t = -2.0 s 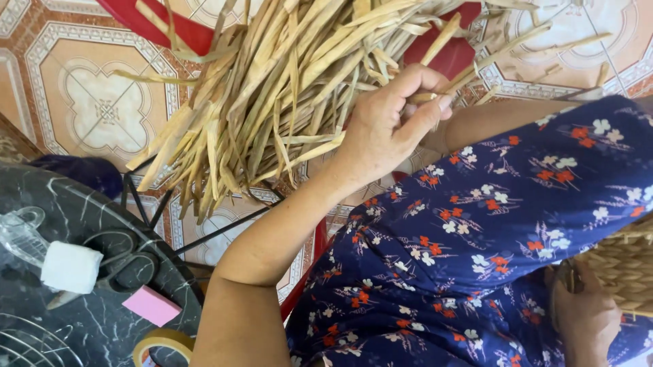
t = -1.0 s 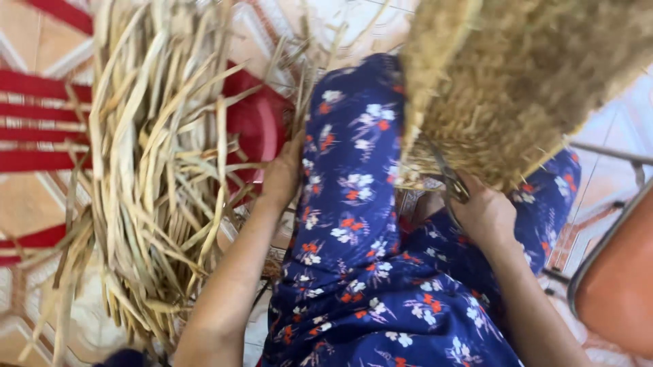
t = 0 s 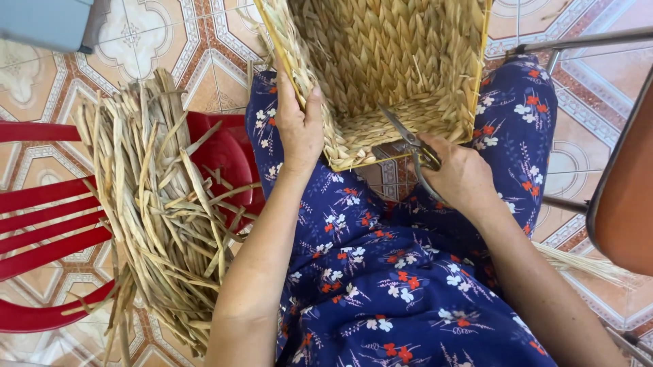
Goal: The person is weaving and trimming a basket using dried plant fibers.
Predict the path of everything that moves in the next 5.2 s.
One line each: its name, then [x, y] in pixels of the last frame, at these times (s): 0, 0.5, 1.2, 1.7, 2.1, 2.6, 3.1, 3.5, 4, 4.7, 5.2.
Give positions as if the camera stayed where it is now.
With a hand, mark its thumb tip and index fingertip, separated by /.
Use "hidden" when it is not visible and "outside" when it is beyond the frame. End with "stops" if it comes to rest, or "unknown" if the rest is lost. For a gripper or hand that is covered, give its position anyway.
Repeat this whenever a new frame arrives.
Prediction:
woven rectangular basket: [383, 66] [390, 60] [390, 72] [401, 62] stops
large metal scissors: [416, 148] [411, 152] [453, 159] [445, 160] [443, 158] [385, 146] [403, 136] [399, 141] [399, 139] [390, 136] [451, 135]
left hand: [315, 88]/[277, 53] [321, 82]/[282, 47] [365, 27]/outside [385, 110]/[393, 96] [364, 118]/[360, 116] [352, 118]/[355, 118] [354, 105]/[361, 105] [361, 109]/[365, 111] [359, 110]/[363, 115] [357, 116]/[358, 108] [401, 105]/[403, 104]
right hand: [412, 165]/[425, 136] [414, 180]/[419, 138] [452, 183]/[463, 141] [444, 188]/[453, 150] [442, 186]/[454, 149] [389, 173]/[391, 135] [409, 157]/[407, 123] [405, 159]/[400, 127] [404, 160]/[399, 128] [395, 156]/[396, 131] [444, 153]/[459, 125]

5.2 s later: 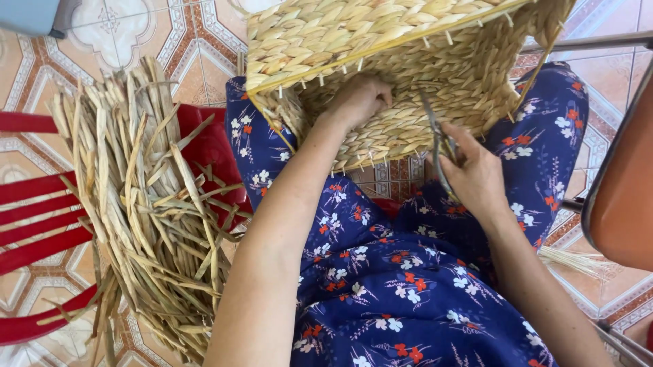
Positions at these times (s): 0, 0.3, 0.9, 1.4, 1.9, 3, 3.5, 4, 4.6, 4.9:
large metal scissors: [439, 138] [430, 138] [407, 136] [468, 146] [451, 139] [439, 186] [429, 188] [428, 182] [432, 192] [406, 189]
left hand: [388, 108]/[390, 108] [390, 101]/[393, 107] [381, 99]/[382, 102] [409, 104]/[410, 102] [411, 99]/[410, 100] [374, 152]/[372, 148] [371, 144]/[365, 144] [384, 138]/[378, 137] [358, 147]/[363, 149] [359, 157]/[358, 156]
right hand: [433, 156]/[446, 128] [426, 156]/[439, 129] [406, 160]/[412, 124] [461, 178]/[480, 132] [444, 166]/[459, 126] [445, 219]/[451, 172] [437, 221]/[435, 175] [437, 215]/[439, 172] [433, 223]/[439, 183] [411, 221]/[412, 179]

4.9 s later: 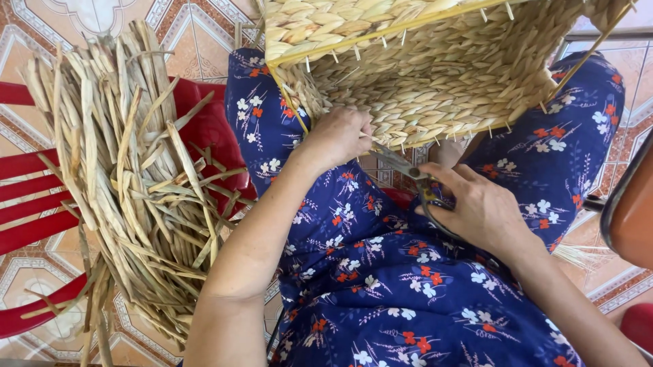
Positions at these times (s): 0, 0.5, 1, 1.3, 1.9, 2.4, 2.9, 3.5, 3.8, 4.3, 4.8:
large metal scissors: [418, 177] [396, 181] [414, 171] [493, 148] [553, 146] [523, 159] [529, 149] [542, 151] [542, 146] [526, 143] outside
left hand: [367, 142]/[365, 140] [369, 118]/[365, 118] [372, 102]/[373, 103] [420, 78]/[429, 73] [400, 103]/[406, 81] [349, 90]/[357, 75] [412, 110]/[417, 103] [470, 107]/[463, 106] [470, 108]/[462, 108] [468, 99]/[462, 102] [294, 74]/[235, 45]
right hand: [422, 210]/[425, 167] [410, 207]/[402, 166] [422, 207]/[417, 167] [474, 193]/[494, 147] [511, 189]/[536, 144] [503, 195]/[524, 148] [513, 195]/[527, 152] [517, 199]/[528, 157] [509, 195]/[521, 151] [496, 181]/[507, 142] outside

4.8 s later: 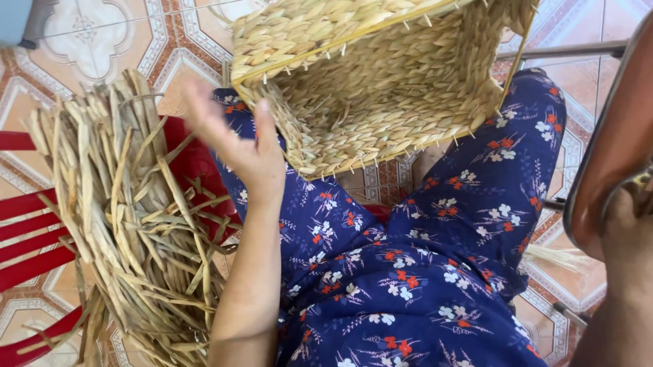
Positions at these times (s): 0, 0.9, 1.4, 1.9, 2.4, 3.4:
woven rectangular basket: [380, 73] [489, 101] outside hidden [270, 29] [376, 85]
large metal scissors: [638, 189] [646, 216] stops
left hand: [271, 104]/[217, 83] [182, 238]/outside unknown

